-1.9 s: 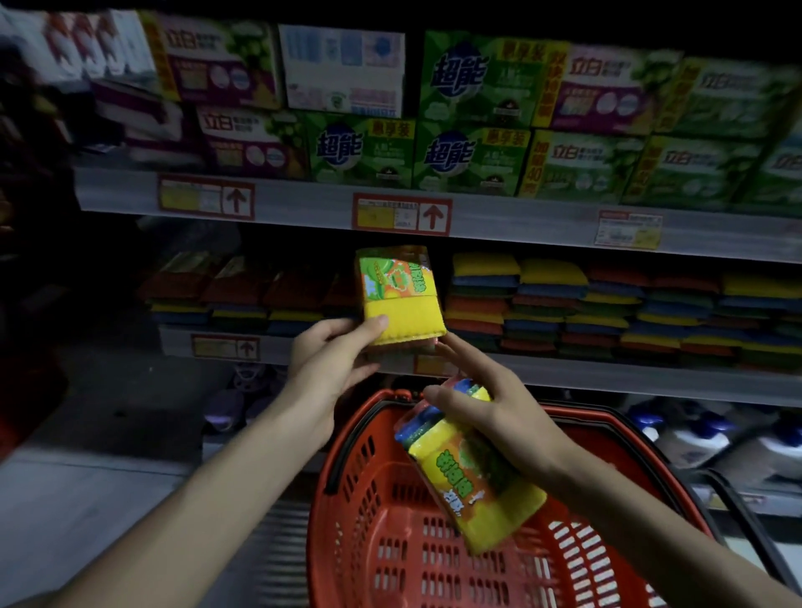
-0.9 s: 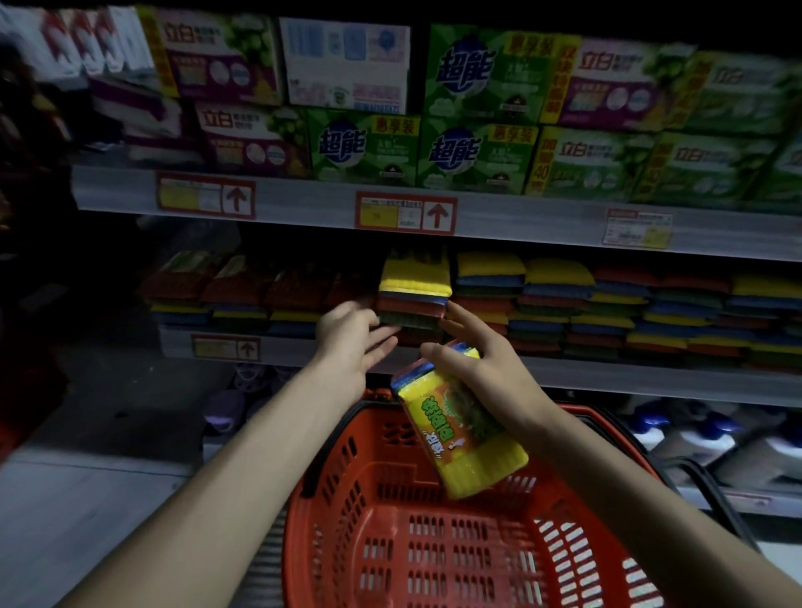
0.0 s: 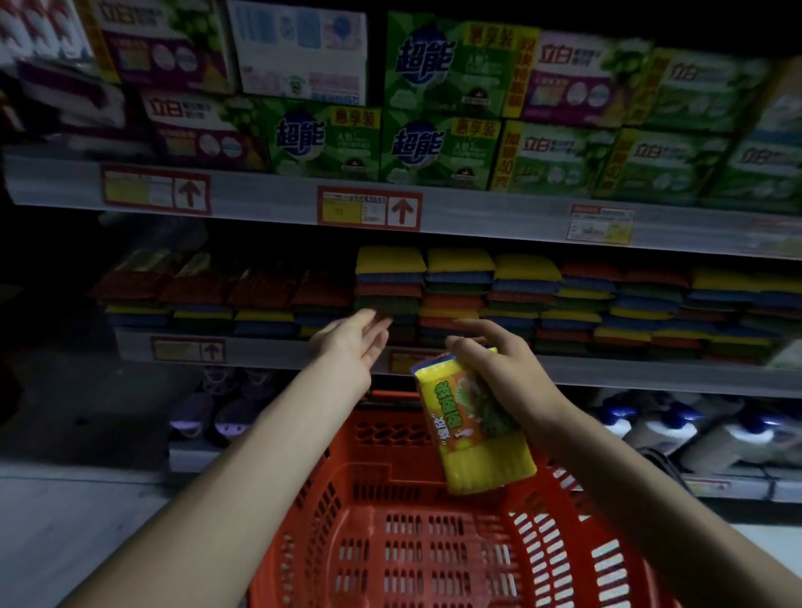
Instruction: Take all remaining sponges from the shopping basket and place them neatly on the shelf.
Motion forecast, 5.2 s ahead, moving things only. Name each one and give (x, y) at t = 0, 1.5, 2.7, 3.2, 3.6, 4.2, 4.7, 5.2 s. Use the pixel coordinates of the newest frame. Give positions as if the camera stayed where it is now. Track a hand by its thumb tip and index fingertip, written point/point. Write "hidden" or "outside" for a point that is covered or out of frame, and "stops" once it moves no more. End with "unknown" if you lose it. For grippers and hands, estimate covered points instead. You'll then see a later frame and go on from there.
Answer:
yellow multicolor sponge pack: (474, 422) (510, 418) (513, 444) (505, 435) (504, 431) (479, 405) (411, 414) (369, 484)
left hand: (377, 317)/(372, 316) (427, 315)/(418, 320) (419, 326)/(421, 330) (356, 312)/(359, 316) (353, 313)/(354, 316) (499, 415)/(462, 367) (418, 440)/(408, 378) (372, 515)/(367, 431)
right hand: (450, 336)/(450, 320) (493, 340)/(524, 308) (479, 361)/(491, 329) (475, 356)/(487, 328) (472, 352)/(482, 334) (495, 304)/(470, 332) (413, 384)/(427, 363) (365, 440)/(400, 411)

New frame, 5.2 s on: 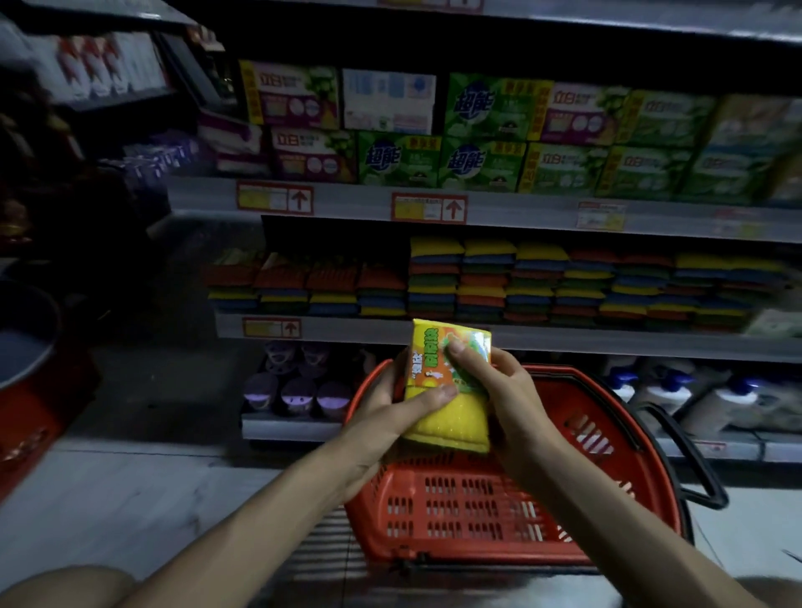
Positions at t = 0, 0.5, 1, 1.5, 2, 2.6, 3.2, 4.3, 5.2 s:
yellow multicolor sponge pack: (449, 385) (385, 342) (362, 303) (368, 269) (376, 254) (376, 260) (370, 259) (379, 254) (378, 251)
left hand: (460, 391)/(443, 353) (382, 348)/(376, 332) (351, 303)/(340, 320) (352, 280)/(342, 284) (344, 263)/(346, 267) (365, 294)/(345, 294) (365, 289)/(366, 292) stops
right hand: (450, 349)/(460, 347) (413, 323)/(432, 318) (392, 322)/(394, 314) (392, 291)/(393, 281) (398, 291)/(403, 257) (389, 294)/(405, 259) (426, 294)/(424, 283) (432, 290)/(441, 300) (440, 292)/(436, 298)

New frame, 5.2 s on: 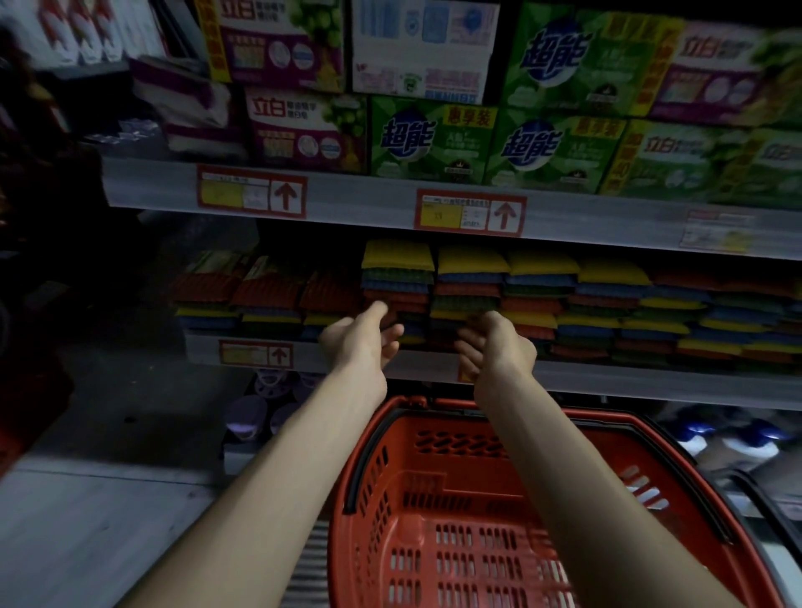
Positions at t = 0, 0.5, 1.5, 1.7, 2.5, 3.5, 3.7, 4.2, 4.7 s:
left hand: (381, 310)/(378, 318) (416, 341)/(404, 337) (410, 369)/(407, 338) (406, 364)/(405, 336) (364, 312)/(359, 309) (400, 318)/(397, 315) (403, 316)/(404, 314) (431, 338)/(437, 328) (500, 433)/(490, 352)
right hand: (476, 322)/(468, 327) (465, 334)/(475, 339) (455, 368)/(456, 346) (455, 368)/(458, 345) (426, 322)/(450, 298) (472, 322)/(491, 328) (473, 321)/(488, 327) (469, 326)/(474, 329) (542, 432)/(573, 364)

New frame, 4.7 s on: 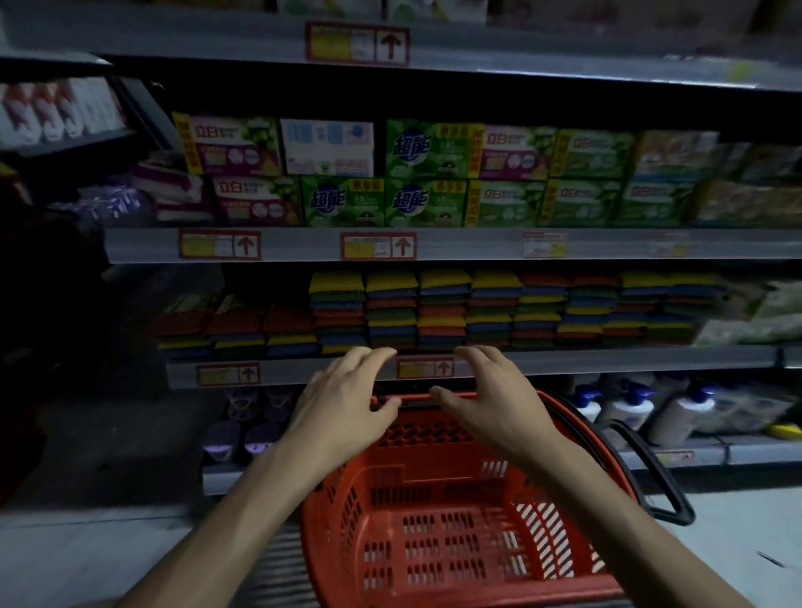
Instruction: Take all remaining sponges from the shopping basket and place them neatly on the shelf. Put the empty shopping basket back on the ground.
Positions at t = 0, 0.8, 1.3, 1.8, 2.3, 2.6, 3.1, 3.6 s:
red plastic shopping basket: (464, 504) (464, 504) (458, 499) (509, 497) (523, 500) (547, 509) (551, 515) (551, 515)
left hand: (405, 388)/(396, 337) (404, 492)/(387, 412) (379, 547)/(363, 489) (458, 540)/(435, 507) (484, 544)/(455, 507) (533, 582)/(503, 514) (609, 528)/(572, 448) (572, 549)/(520, 455)
right hand: (430, 383)/(455, 340) (517, 489)/(545, 409) (605, 556)/(581, 509) (677, 555)/(652, 518) (674, 555)/(667, 514) (694, 568)/(674, 500) (763, 510)/(747, 419) (684, 521)/(673, 431)

